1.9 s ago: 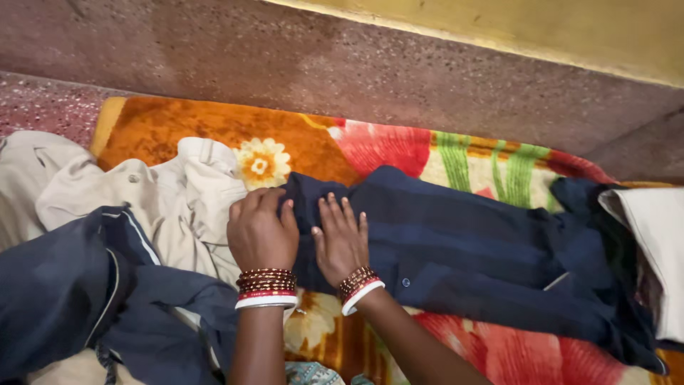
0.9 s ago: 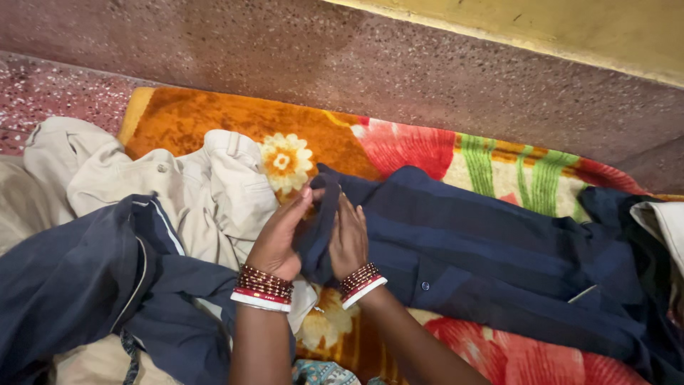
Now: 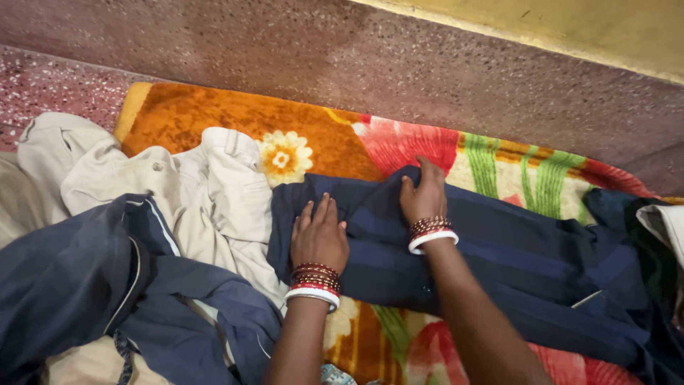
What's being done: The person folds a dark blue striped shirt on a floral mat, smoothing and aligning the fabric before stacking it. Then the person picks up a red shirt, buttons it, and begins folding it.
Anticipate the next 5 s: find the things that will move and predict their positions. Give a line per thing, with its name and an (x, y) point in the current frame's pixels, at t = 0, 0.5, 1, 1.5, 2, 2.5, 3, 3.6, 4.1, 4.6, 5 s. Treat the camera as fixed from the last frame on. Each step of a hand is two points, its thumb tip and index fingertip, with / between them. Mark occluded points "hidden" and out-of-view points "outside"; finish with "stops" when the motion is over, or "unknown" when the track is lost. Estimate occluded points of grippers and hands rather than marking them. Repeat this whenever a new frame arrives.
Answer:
dark blue striped shirt: (465, 257) (467, 259) (467, 257) (465, 256) (464, 256) (460, 254) (435, 257) (423, 250) (438, 255) stops
left hand: (341, 223)/(331, 199) (350, 226)/(327, 197) (348, 224)/(322, 192) (349, 225)/(332, 198) (371, 227)/(361, 196) (378, 234)/(366, 202) (474, 314)/(473, 276) (509, 292)/(497, 250) (563, 263)/(547, 239) (605, 263)/(591, 246) (616, 282)/(612, 259)
right hand: (408, 175)/(421, 155) (375, 181)/(375, 172) (366, 172)/(364, 166) (410, 238)/(406, 224) (408, 210)/(407, 195) (437, 233)/(445, 203) (582, 276)/(580, 270) (590, 279)/(605, 292) (625, 319)/(629, 321) (625, 378)/outside (609, 349)/(610, 337)

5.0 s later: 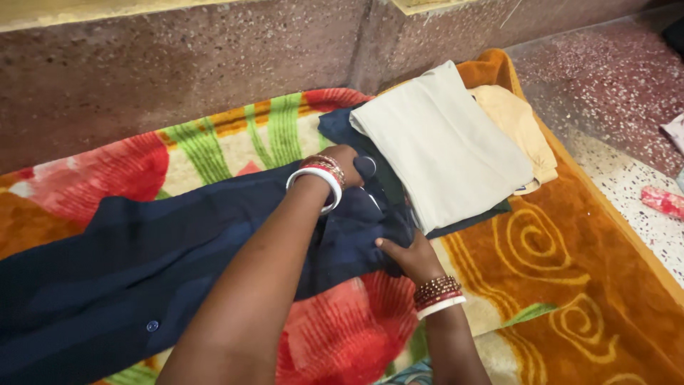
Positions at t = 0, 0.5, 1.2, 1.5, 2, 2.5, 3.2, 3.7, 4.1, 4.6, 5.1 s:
dark blue striped shirt: (187, 262) (169, 268) (172, 265) (189, 262) (176, 269) (171, 274) (175, 265) (180, 265) (169, 269) (180, 264) (196, 266)
left hand: (360, 181)/(355, 161) (268, 155)/(275, 142) (190, 227)/(160, 213) (218, 242)/(195, 223) (200, 222)/(190, 217) (204, 251)/(196, 232) (205, 266)/(185, 263) (209, 284)/(203, 270) (199, 244)/(191, 237) (64, 287)/(44, 279) (52, 317)/(10, 317)
right hand: (380, 241)/(386, 227) (273, 259)/(287, 229) (292, 220)/(311, 204) (336, 202)/(346, 183) (261, 216)/(256, 206) (257, 230)/(253, 218) (222, 253)/(215, 233) (222, 248)/(216, 239) (229, 231)/(230, 225) (199, 271)/(203, 234) outside/(36, 319)

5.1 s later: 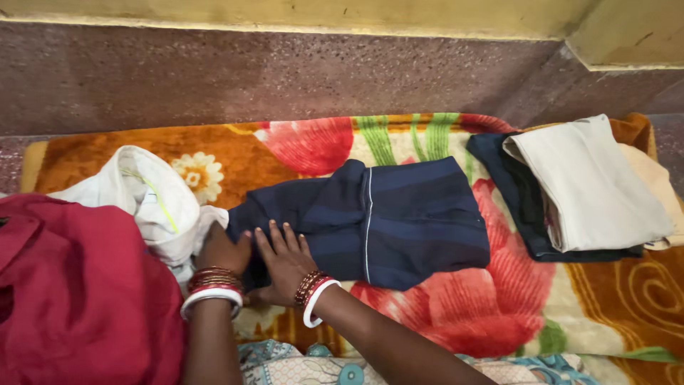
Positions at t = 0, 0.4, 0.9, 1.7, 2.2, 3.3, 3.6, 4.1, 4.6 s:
dark blue striped shirt: (358, 227) (351, 225) (408, 198) (422, 210) (386, 220) (386, 216) (378, 214) (391, 217) (382, 221)
left hand: (246, 234)/(218, 225) (253, 237)/(221, 226) (374, 208)/(362, 180) (388, 235)/(375, 219) (313, 203)/(308, 199) (361, 204)/(359, 194) (357, 192)/(348, 196) (345, 180)/(338, 168) (379, 212)/(372, 183)
right hand: (247, 303)/(259, 227) (257, 296)/(257, 227) (426, 185)/(429, 170) (469, 214)/(464, 208) (449, 250)/(444, 248) (392, 166)/(389, 156) (384, 188)/(376, 167) (373, 216)/(375, 202) (392, 221)/(396, 199)

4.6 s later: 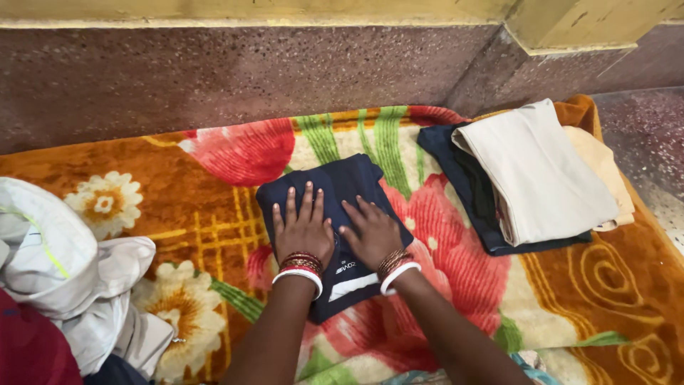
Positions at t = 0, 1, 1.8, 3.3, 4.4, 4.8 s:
dark blue striped shirt: (333, 230) (334, 230) (329, 232) (479, 276) (646, 220) (591, 164)
left hand: (328, 221)/(318, 189) (330, 220)/(319, 188) (310, 221)/(271, 195) (443, 259)/(431, 251) (640, 216)/(596, 209) (578, 163)/(551, 138)
right hand: (345, 228)/(348, 203) (361, 168)/(371, 162) (366, 221)/(393, 195) (541, 256)/(527, 223) (675, 222)/(676, 200) (611, 175)/(623, 161)

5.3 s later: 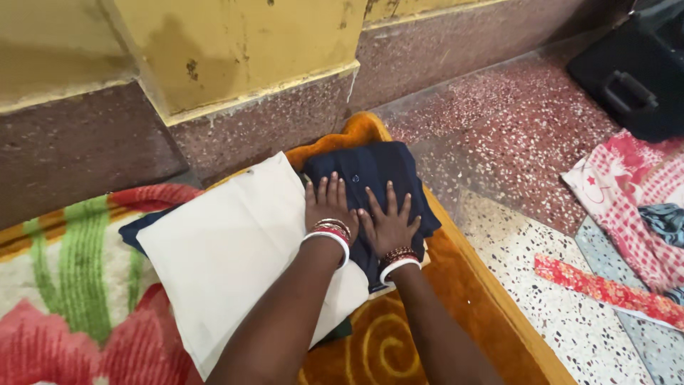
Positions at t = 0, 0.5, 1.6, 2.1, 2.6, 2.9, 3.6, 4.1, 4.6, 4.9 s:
left hand: (356, 209)/(342, 178) (352, 239)/(339, 205) outside outside outside outside unknown
right hand: (360, 213)/(369, 190) (357, 222)/(364, 200) (291, 364)/(303, 312) outside outside outside outside outside outside (91, 365)/(63, 349)

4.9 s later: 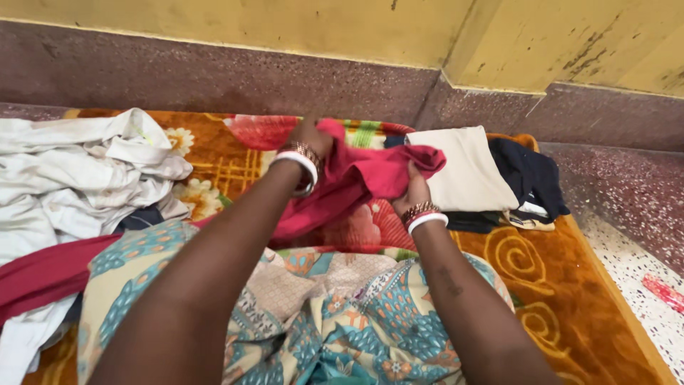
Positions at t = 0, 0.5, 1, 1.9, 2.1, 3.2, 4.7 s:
red shirt: (342, 182) (341, 181) (321, 182) (316, 176) (317, 168) (318, 185) (319, 184)
left hand: (324, 134)/(318, 121) (296, 242)/(284, 212) (283, 171)/(301, 171) (299, 194)/(294, 197) (280, 163)/(295, 170) (256, 212)/(245, 210) (312, 218)/(299, 195)
right hand: (413, 161)/(396, 156) (407, 155)/(378, 150) (329, 231)/(338, 210) (338, 220)/(340, 222) (331, 213)/(329, 219) (357, 231)/(360, 235) (357, 184)/(358, 171)

